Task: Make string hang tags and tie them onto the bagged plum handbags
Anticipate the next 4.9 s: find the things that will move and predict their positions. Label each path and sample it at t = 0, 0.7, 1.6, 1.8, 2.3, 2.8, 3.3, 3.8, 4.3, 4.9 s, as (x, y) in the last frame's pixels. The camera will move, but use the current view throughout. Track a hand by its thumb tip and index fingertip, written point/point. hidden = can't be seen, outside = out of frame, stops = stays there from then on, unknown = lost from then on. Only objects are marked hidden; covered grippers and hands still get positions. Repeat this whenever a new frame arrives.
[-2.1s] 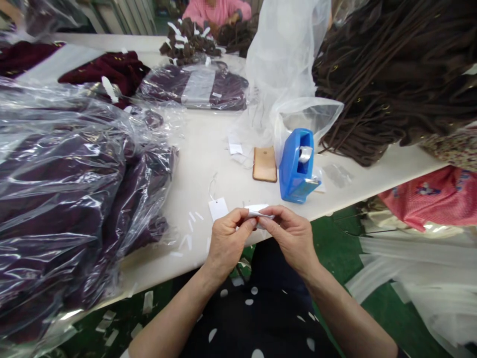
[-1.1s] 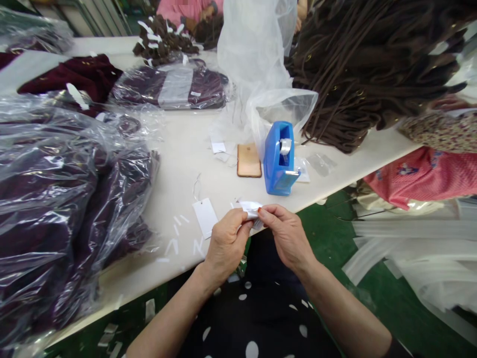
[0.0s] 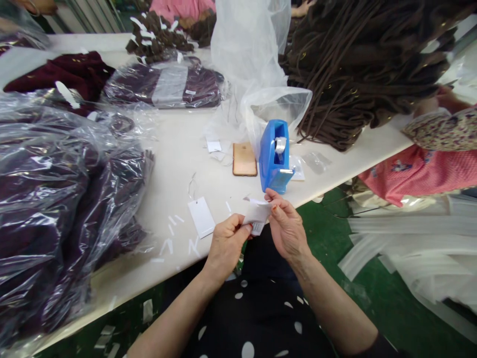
barcode sticker: (259, 208) (259, 233) (220, 233) (215, 234) (212, 214) (200, 220) stops
backing strip with barcode labels: (256, 223) (245, 192) stops
left hand: (251, 226)/(255, 228) (231, 208)/(231, 200) (215, 233)/(210, 242) (209, 235)/(204, 244) (189, 246)/(194, 235) (215, 248)/(213, 234) stops
right hand: (271, 209)/(270, 207) (257, 244)/(271, 219) (232, 238)/(233, 219) (226, 228)/(226, 227) (215, 210)/(221, 212) (203, 214)/(207, 218) stops

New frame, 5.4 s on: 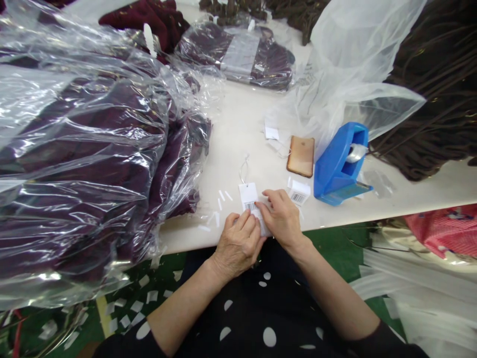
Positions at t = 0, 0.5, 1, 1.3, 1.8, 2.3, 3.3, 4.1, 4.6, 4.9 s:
white hang tag with string: (249, 199) (249, 199) (249, 199) (249, 199) (252, 203) (250, 201) (251, 205) (251, 206) (257, 216) (260, 235)
barcode sticker: (250, 207) hidden hidden hidden hidden hidden (253, 207) (252, 210) (258, 222) hidden
left hand: (263, 237)/(261, 222) (260, 237)/(260, 227) (259, 241)/(261, 222) (256, 235)/(256, 217) (246, 206)/(252, 207) (246, 206)/(247, 202) (246, 207)/(243, 203) (247, 207)/(243, 203) (265, 222)/(266, 212) (274, 237)/(275, 234)
right hand: (258, 204)/(259, 196) (252, 219)/(242, 206) (257, 218)/(247, 206) (258, 220)/(251, 206) (254, 218)/(260, 206) (261, 188)/(254, 181) (254, 183)/(251, 184) (248, 189)/(248, 178) (258, 198)/(260, 183) (271, 204)/(265, 191)

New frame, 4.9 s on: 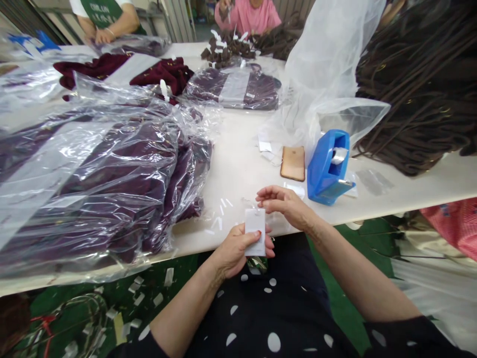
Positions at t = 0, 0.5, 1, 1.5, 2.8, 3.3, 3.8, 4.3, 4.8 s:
white hang tag with string: (255, 232) (258, 253) (261, 258) (272, 245) hidden hidden (279, 213) (278, 212) (267, 217)
small clear plastic bag: (374, 181) (374, 181) (374, 181) (374, 181) (374, 181) (380, 178) (425, 167) (304, 201) (287, 214)
left hand: (266, 232)/(269, 231) (267, 255)/(275, 256) (272, 260)/(280, 262) (282, 245)/(288, 247) unknown
right hand: (263, 204)/(258, 195) (256, 211)/(252, 214) (262, 191)/(263, 193) (289, 218)/(289, 224) (454, 196)/(412, 209) (385, 177)/(389, 182) (433, 176)/(452, 163) (319, 213)/(314, 185) (298, 213)/(286, 214)

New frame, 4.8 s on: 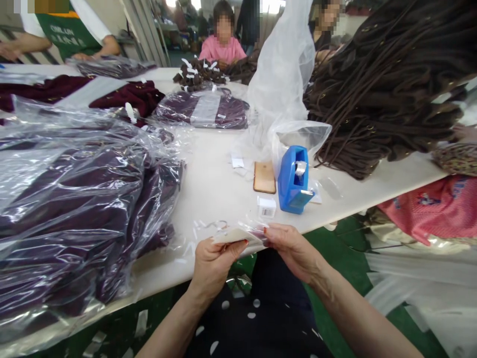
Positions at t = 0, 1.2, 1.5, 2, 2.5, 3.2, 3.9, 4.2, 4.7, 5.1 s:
white hang tag with string: (236, 238) (225, 240) (225, 242) (213, 224) (227, 219) (229, 221) (228, 218) (228, 219) (226, 224) (229, 229)
small clear plastic bag: (255, 232) (249, 240) (247, 238) (234, 249) (239, 246) stops
left hand: (249, 243)/(251, 235) (241, 246)/(241, 243) (236, 246)/(236, 242) (231, 231)/(225, 227) (242, 226)/(241, 217) (245, 228)/(244, 220) (243, 226)/(241, 219) (244, 227)/(241, 219) (242, 232)/(237, 224) (240, 235)/(240, 229)
right hand: (262, 231)/(253, 232) (249, 247)/(246, 237) (252, 239)/(252, 240) (247, 247)/(245, 246) (247, 248)/(246, 246) (246, 248)/(244, 246) stops

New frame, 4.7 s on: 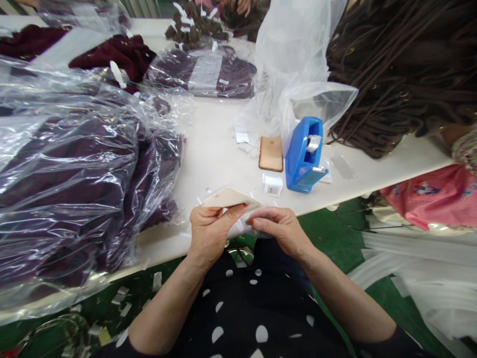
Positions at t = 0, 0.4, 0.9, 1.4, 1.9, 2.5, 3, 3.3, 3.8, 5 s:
white hang tag with string: (230, 200) (233, 205) (238, 205) (241, 201) (244, 205) (250, 217) (251, 229) (251, 230) (255, 234) (242, 234)
barcode sticker: hidden hidden hidden hidden (247, 211) (251, 221) (253, 233) (252, 234) (256, 237) (243, 239)
small clear plastic bag: (243, 225) (244, 223) (248, 221) (247, 221) (247, 219) (255, 234) (256, 241) (255, 240) (258, 242) (253, 237)
left hand: (247, 208)/(243, 199) (246, 211)/(245, 205) (249, 211)/(252, 206) (252, 211)/(253, 204) (241, 197)/(240, 202) (247, 201)/(245, 205) (247, 207)/(246, 213) (238, 204)/(242, 206) (244, 215)/(243, 212) (245, 221)/(245, 219)
right hand: (252, 224)/(249, 221) (251, 222)/(247, 219) (250, 221)/(248, 220) (251, 217)/(247, 218) (250, 216)/(247, 216) (249, 210)/(250, 219) stops

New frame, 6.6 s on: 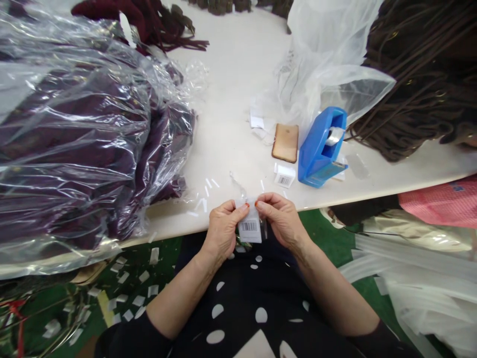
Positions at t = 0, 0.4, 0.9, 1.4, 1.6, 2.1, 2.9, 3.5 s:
white hang tag with string: (249, 221) (252, 223) (252, 224) (251, 224) (252, 229) (253, 241) (255, 249) (255, 232)
barcode sticker: (250, 226) (252, 227) (252, 228) (251, 228) (253, 234) (252, 244) (254, 252) (254, 237)
small clear plastic bag: (261, 224) (265, 226) (266, 228) (264, 229) (265, 232) (263, 245) hidden hidden
left hand: (252, 206)/(250, 206) (256, 205)/(255, 202) (257, 207)/(254, 204) (256, 208)/(253, 204) (257, 212)/(257, 207) (262, 222)/(264, 216) (272, 231)/(270, 229) (266, 219)/(261, 220)
right hand: (257, 203)/(259, 203) (259, 202)/(262, 204) (258, 203)/(260, 206) (256, 204)/(258, 207) (256, 209)/(259, 209) (260, 220)/(262, 217) (266, 224)/(268, 220) (264, 211)/(264, 213)

